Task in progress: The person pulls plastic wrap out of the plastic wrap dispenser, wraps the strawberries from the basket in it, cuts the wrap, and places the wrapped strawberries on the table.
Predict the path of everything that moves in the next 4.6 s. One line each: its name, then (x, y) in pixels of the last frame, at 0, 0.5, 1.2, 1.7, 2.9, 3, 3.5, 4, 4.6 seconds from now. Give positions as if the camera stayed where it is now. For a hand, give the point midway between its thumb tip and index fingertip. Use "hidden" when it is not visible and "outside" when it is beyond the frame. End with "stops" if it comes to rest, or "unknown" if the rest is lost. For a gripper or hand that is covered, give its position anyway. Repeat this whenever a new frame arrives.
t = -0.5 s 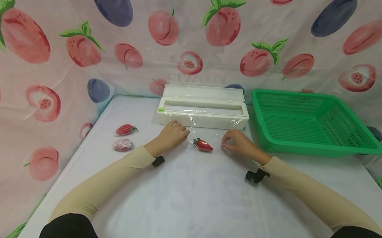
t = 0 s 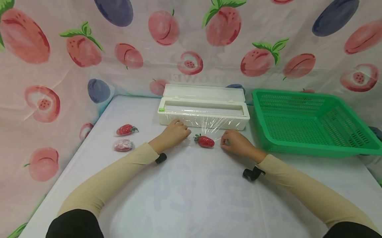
red strawberry with green leaves: (205, 141) (206, 141) (207, 141) (207, 142) (208, 134) (208, 133) (208, 129) stops
clear plastic wrap sheet: (207, 134) (207, 134) (206, 133) (206, 134) (208, 131) (208, 130) (208, 128) stops
left hand: (188, 136) (187, 133) (202, 139) (203, 143) (205, 134) (206, 133) (204, 127) stops
right hand: (223, 147) (222, 142) (210, 142) (211, 142) (210, 135) (211, 134) (213, 129) (212, 128) (216, 127)

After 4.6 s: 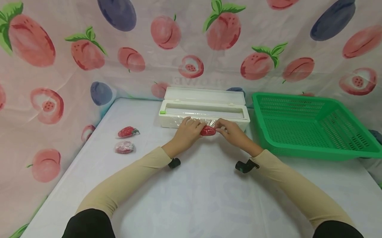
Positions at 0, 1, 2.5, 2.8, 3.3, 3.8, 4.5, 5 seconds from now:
left hand: (205, 130) (196, 130) (195, 135) (186, 131) (163, 114) (168, 114) stops
right hand: (216, 129) (212, 132) (214, 137) (213, 133) (194, 121) (170, 118) (164, 119) (167, 116)

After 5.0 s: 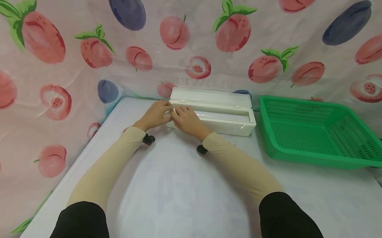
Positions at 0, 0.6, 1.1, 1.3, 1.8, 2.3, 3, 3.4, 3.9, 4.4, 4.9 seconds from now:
right hand: (173, 116) (176, 115) (181, 115) (182, 114) (187, 114) (198, 117) (229, 120) (229, 117) (235, 116) (253, 118) (247, 117)

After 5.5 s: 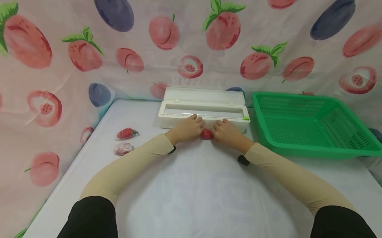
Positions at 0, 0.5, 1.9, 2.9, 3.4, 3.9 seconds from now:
red strawberry with green leaves: (207, 134) (206, 140) (207, 155) (206, 152) stops
clear plastic wrap sheet: (207, 130) (206, 137) (205, 152) stops
left hand: (202, 131) (203, 139) (202, 154) (204, 151) (201, 151) (201, 152)
right hand: (213, 134) (215, 139) (212, 154) (210, 151) stops

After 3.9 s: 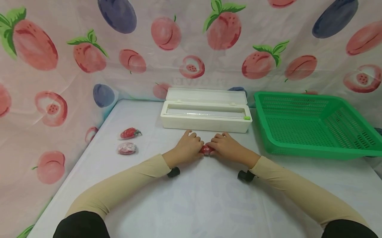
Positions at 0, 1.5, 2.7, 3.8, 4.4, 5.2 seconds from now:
red strawberry with green leaves: (207, 150) (208, 147) (208, 144) (207, 146) (200, 142) (166, 136)
clear plastic wrap sheet: (207, 150) (210, 147) (207, 146) (207, 146) (200, 142) (166, 136)
left hand: (202, 152) (204, 147) (194, 151) (207, 146) (193, 142) (163, 137)
right hand: (209, 150) (214, 150) (212, 147) (210, 147) (204, 144) (174, 138)

